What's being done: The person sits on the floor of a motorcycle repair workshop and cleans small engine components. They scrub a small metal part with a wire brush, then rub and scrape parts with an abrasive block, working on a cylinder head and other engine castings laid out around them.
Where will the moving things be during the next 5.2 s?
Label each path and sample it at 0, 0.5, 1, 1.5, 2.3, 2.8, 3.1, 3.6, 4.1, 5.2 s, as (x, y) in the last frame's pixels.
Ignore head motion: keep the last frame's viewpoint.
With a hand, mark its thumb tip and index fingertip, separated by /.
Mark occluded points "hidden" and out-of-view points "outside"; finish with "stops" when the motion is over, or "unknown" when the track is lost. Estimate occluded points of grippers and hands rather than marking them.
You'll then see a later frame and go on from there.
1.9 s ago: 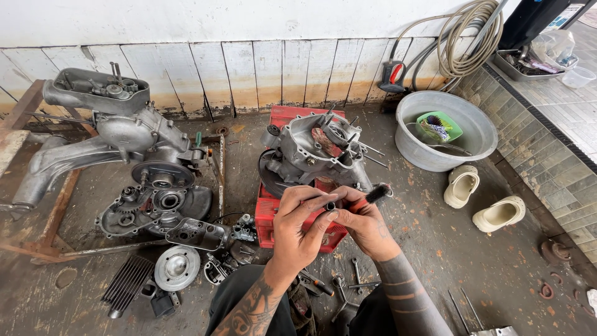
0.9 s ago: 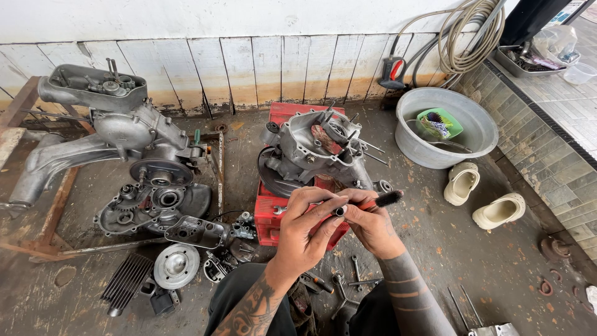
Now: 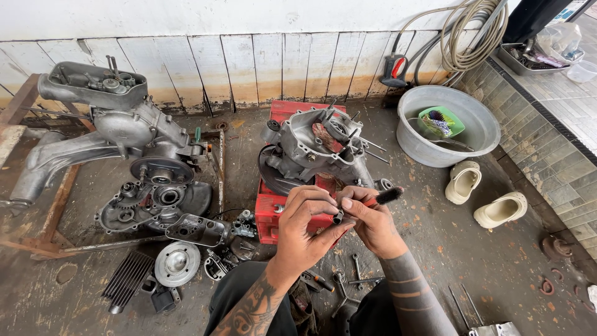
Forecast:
red-handled wire brush: (375, 201) (372, 200) (370, 200) (379, 195) (382, 196) (380, 198) (382, 198) (385, 192) (377, 205) (446, 253)
small dark metal nut: (338, 217) (335, 216) (336, 216) (330, 198) (328, 202) (327, 202) (328, 202) (336, 196) (333, 213) hidden
short threaded metal stud: hidden hidden hidden (337, 197) (339, 199) (337, 201) (337, 201) (343, 195) (340, 211) (411, 253)
left hand: (353, 222)/(338, 212) (350, 216)/(334, 209) (350, 217)/(335, 208) (329, 200)/(328, 194) (341, 209)/(335, 198) (342, 206)/(333, 200) (343, 208)/(333, 199) (336, 208)/(337, 195) (338, 220)/(334, 212) (269, 298)/(272, 278)
right hand: (346, 199)/(342, 206) (342, 199)/(340, 205) (342, 200)/(337, 202) (343, 200)/(340, 197) (346, 199)/(342, 194) (339, 204)/(336, 194) (336, 205)/(336, 193) (341, 197)/(342, 186) (339, 213)/(336, 205) (418, 251)/(418, 249)

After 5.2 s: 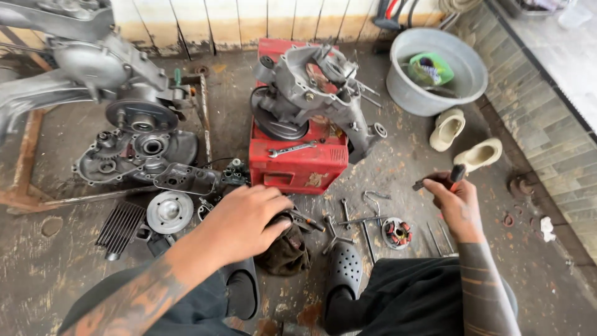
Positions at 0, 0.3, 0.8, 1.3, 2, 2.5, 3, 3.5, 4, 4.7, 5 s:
red-handled wire brush: (454, 183) (443, 172) (441, 159) (456, 159) (427, 145) (439, 140) (430, 134) (418, 133) (412, 136) (401, 131) (406, 130)
small dark metal nut: hidden hidden hidden hidden (346, 134) (375, 116) (385, 119) (381, 121) (377, 120) (379, 123) (380, 126)
short threaded metal stud: (419, 185) (416, 180) (409, 160) (425, 165) (383, 148) (384, 133) (386, 122) (382, 126) (378, 124) (378, 127) (381, 129)
left hand: (287, 223)/(288, 207) (326, 153)/(330, 143) (323, 142)/(327, 138) (332, 139)/(331, 135) (338, 141)/(346, 130) (368, 123)/(373, 111) (379, 120)/(381, 114) (379, 124)/(379, 116) (372, 125)/(374, 119) (375, 127)/(377, 121) (377, 131)/(379, 122)
right hand: (427, 183)/(426, 181) (421, 176)/(420, 169) (416, 156)/(409, 155) (426, 155)/(421, 153) (393, 150)/(386, 145) (394, 142)/(395, 127) (387, 125)/(390, 117) (382, 123)/(377, 119) (376, 130)/(374, 121) (381, 130)/(377, 131) (386, 123)/(378, 144)

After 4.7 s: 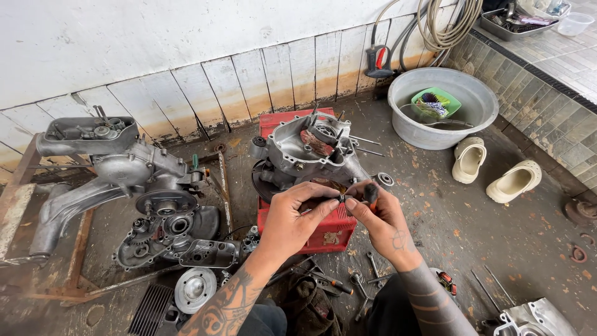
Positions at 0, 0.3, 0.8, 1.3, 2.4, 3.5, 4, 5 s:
red-handled wire brush: (368, 198) (370, 198) (375, 194) (379, 192) (382, 191) stops
left hand: (336, 203)/(337, 197) (338, 206)/(339, 198) (345, 208)/(344, 189) (341, 206)/(343, 187) (343, 208)/(345, 198) (343, 210)/(346, 198) (344, 209)/(349, 197) (345, 209)/(346, 189)
right hand: (348, 201)/(346, 201) (349, 195)/(348, 215) (353, 196)/(338, 205) (360, 192)/(343, 193) (360, 189)/(345, 192) (359, 194)/(345, 198) (356, 200)/(345, 196) (359, 202)/(344, 193)

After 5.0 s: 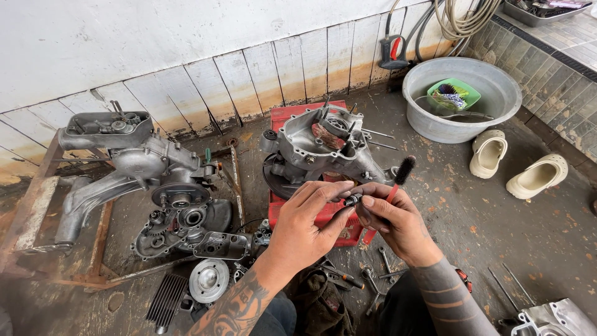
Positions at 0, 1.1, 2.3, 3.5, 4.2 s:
red-handled wire brush: (394, 191) (393, 192) (412, 190) (344, 191) (343, 195)
small dark metal nut: (350, 201) (350, 204) (338, 193) hidden hidden
short threaded metal stud: (357, 198) (357, 201) (366, 185) (342, 212) (339, 212)
left hand: (352, 206)/(353, 186) (351, 206)/(354, 197) (340, 199)/(339, 188) (250, 218)/(250, 213) (240, 233)/(244, 228)
right hand: (367, 198)/(352, 190) (367, 199)/(352, 190) (381, 186)/(369, 179) (340, 213)/(346, 207) (343, 211)/(348, 203)

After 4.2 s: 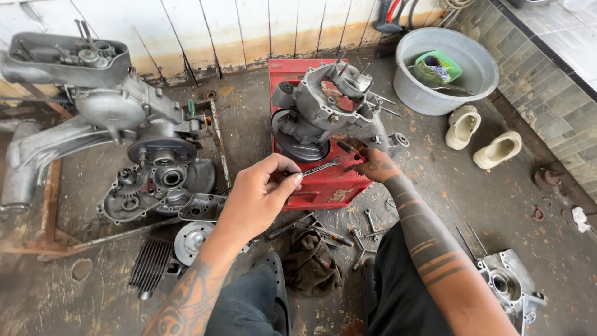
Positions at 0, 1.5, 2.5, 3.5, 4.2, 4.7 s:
red-handled wire brush: (354, 153) (430, 131) (422, 131) (419, 128) (429, 145) (430, 157)
small dark metal nut: hidden (342, 160) (399, 152) (391, 152) (394, 150) (402, 160)
short threaded metal stud: (349, 169) (389, 168) hidden hidden hidden hidden
left hand: (296, 181)/(298, 175) (337, 163)/(340, 151) (395, 154)/(392, 145) (387, 151)/(388, 150) (387, 156)/(389, 145) (398, 163)/(398, 154)
right hand: (355, 168)/(357, 161) (411, 150)/(399, 146) (405, 150)/(400, 151) (424, 135)/(413, 154) (428, 146)/(420, 148) (430, 161)/(416, 156)

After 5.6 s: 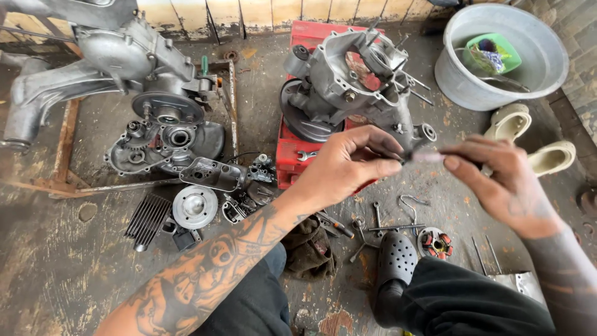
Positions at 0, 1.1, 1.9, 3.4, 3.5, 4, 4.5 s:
red-handled wire brush: (448, 158) (453, 153) (455, 157) (427, 230) (429, 242) (349, 246) (265, 212)
small dark metal nut: (403, 159) (399, 161) (401, 162) hidden hidden (237, 231) (239, 236)
left hand: (395, 169)/(399, 157) (390, 170)/(394, 148) (390, 174)/(399, 139) (182, 193)/(186, 180) (193, 206)/(199, 199) (238, 236)/(242, 231) (237, 238)/(240, 235)
right hand: (448, 164)/(434, 153) (454, 156)/(446, 158) (450, 159)/(448, 160) (425, 233)/(423, 231) (427, 254)/(429, 244) (343, 252)/(348, 252) (260, 222)/(262, 220)

